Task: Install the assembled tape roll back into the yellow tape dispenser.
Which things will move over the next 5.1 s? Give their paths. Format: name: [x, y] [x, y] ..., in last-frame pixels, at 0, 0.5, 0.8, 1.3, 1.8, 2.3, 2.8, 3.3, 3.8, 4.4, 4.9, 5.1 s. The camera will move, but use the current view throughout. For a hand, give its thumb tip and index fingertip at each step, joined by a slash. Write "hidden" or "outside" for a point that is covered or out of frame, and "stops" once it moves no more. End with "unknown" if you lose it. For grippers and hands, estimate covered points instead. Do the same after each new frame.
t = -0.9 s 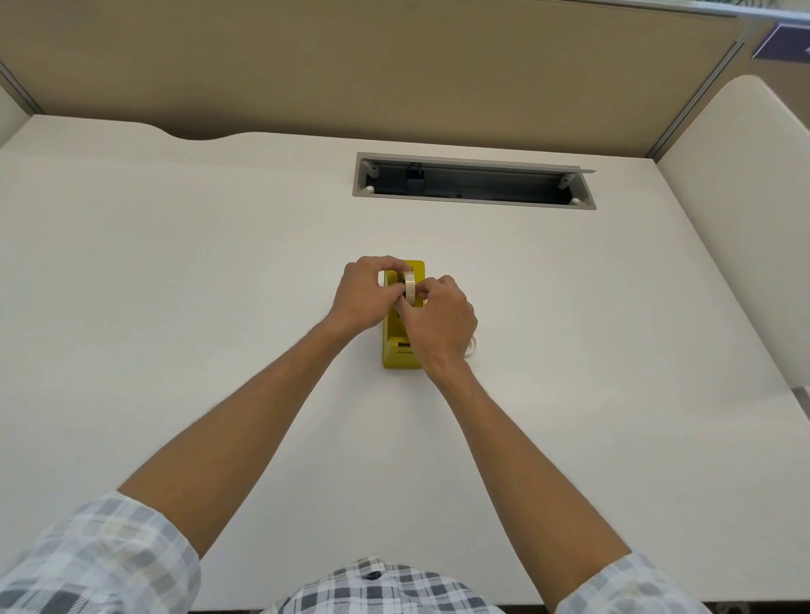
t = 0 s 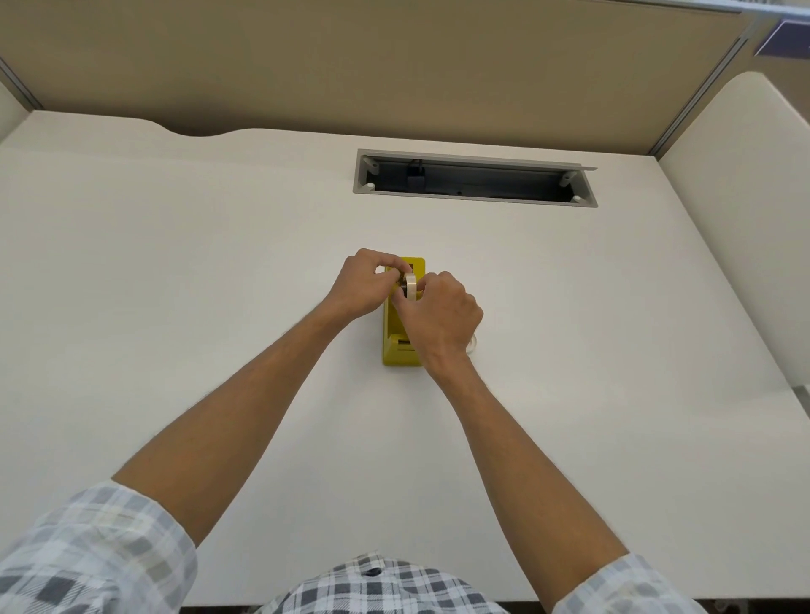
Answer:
left hand: [390, 273]/[412, 274] [389, 263]/[409, 271] [388, 263]/[407, 264] [390, 271]/[406, 265] [396, 280]/[406, 274] [399, 284]/[408, 272] [409, 308]/[412, 274] [410, 303]/[416, 274] [412, 299]/[414, 274] [400, 304]/[405, 268] [395, 305]/[400, 268] [395, 305]/[397, 266]
right hand: [400, 283]/[419, 297] [401, 281]/[415, 298] [397, 273]/[414, 293] [399, 273]/[417, 294] [396, 291]/[409, 289] [409, 294]/[407, 281] [411, 288]/[408, 290] [415, 283]/[413, 287] [414, 281]/[412, 283] [412, 301]/[409, 304] [412, 312]/[409, 313] [414, 318]/[410, 320]

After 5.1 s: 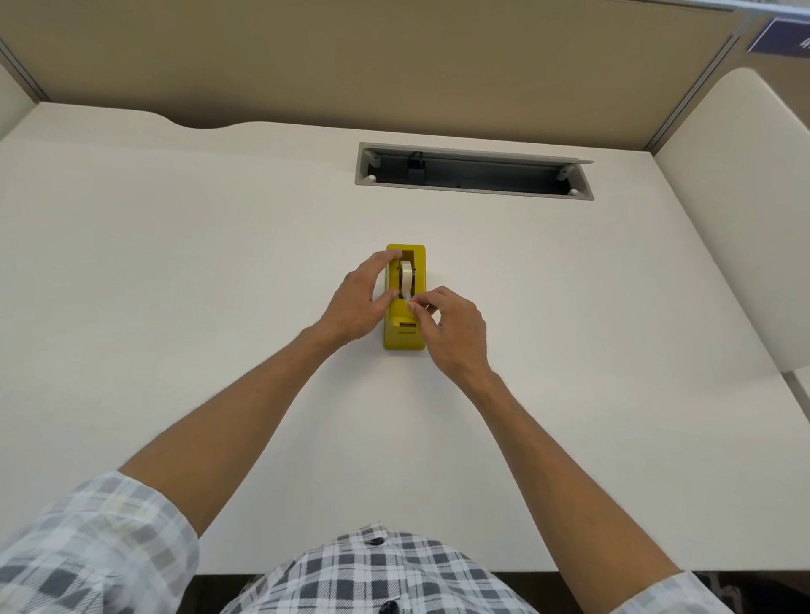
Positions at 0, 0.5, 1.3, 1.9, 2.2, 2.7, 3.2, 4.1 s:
left hand: [396, 290]/[398, 252] [393, 292]/[389, 262] [387, 303]/[396, 287] [382, 309]/[395, 283] [389, 313]/[399, 308] [399, 329]/[397, 316] [401, 335]/[391, 318] [400, 339]/[392, 315]
right hand: [414, 301]/[411, 303] [418, 314]/[414, 316] [415, 328]/[413, 331] [413, 335]/[413, 334] [413, 338]/[412, 333] [411, 341]/[414, 340] [421, 353]/[415, 340] [409, 338]/[419, 317]

